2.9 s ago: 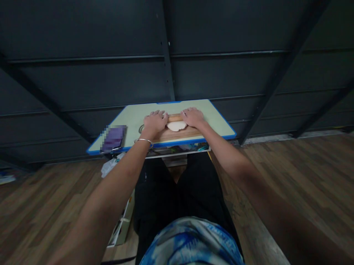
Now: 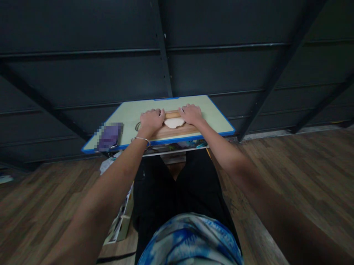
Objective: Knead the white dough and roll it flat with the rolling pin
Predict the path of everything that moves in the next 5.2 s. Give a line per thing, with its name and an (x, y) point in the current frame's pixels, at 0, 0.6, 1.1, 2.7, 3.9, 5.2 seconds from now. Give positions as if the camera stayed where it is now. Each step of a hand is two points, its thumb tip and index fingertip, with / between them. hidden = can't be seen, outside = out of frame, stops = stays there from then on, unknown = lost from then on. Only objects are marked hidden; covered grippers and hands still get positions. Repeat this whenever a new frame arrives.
right hand: (178, 107)/(182, 112) (179, 107)/(182, 111) (179, 108)/(183, 111) (178, 107)/(182, 111) (175, 107)/(179, 102) (173, 107)/(179, 105)

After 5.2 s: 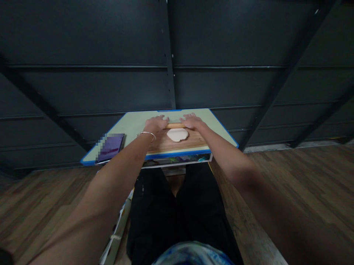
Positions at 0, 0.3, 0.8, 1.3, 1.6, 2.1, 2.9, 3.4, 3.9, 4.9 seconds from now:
left hand: (168, 117)/(164, 117) (168, 118)/(162, 116) (168, 119)/(163, 118) (166, 119)/(163, 120) (166, 120)/(163, 121) (166, 123)/(165, 124) (165, 122)/(158, 125) (166, 122)/(159, 128) stops
right hand: (177, 119)/(182, 117) (178, 119)/(182, 116) (178, 119)/(182, 117) (176, 119)/(182, 118) (177, 121)/(181, 120) (177, 121)/(182, 120) (184, 120)/(187, 120) (184, 121)/(186, 124) stops

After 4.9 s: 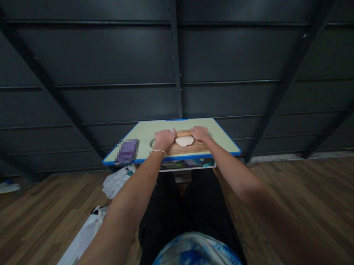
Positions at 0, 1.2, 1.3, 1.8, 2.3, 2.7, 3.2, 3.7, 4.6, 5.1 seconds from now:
left hand: (174, 130)/(168, 136) (174, 131)/(169, 132) (174, 131)/(170, 133) (174, 132)/(171, 134) (174, 132)/(170, 135) (173, 132)/(169, 136) (173, 133)/(169, 137) (173, 134)/(170, 137) (172, 136)/(170, 140) (173, 139)/(170, 140)

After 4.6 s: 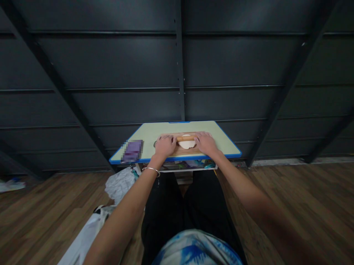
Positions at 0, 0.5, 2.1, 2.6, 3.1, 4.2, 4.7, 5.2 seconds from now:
left hand: (175, 137)/(173, 142) (176, 140)/(173, 142) (179, 125)/(177, 127) unknown
right hand: (195, 138)/(195, 136) (194, 133)/(196, 136) (186, 133)/(190, 131) (184, 132)/(190, 131) (184, 131)/(189, 132) (186, 132)/(190, 135) stops

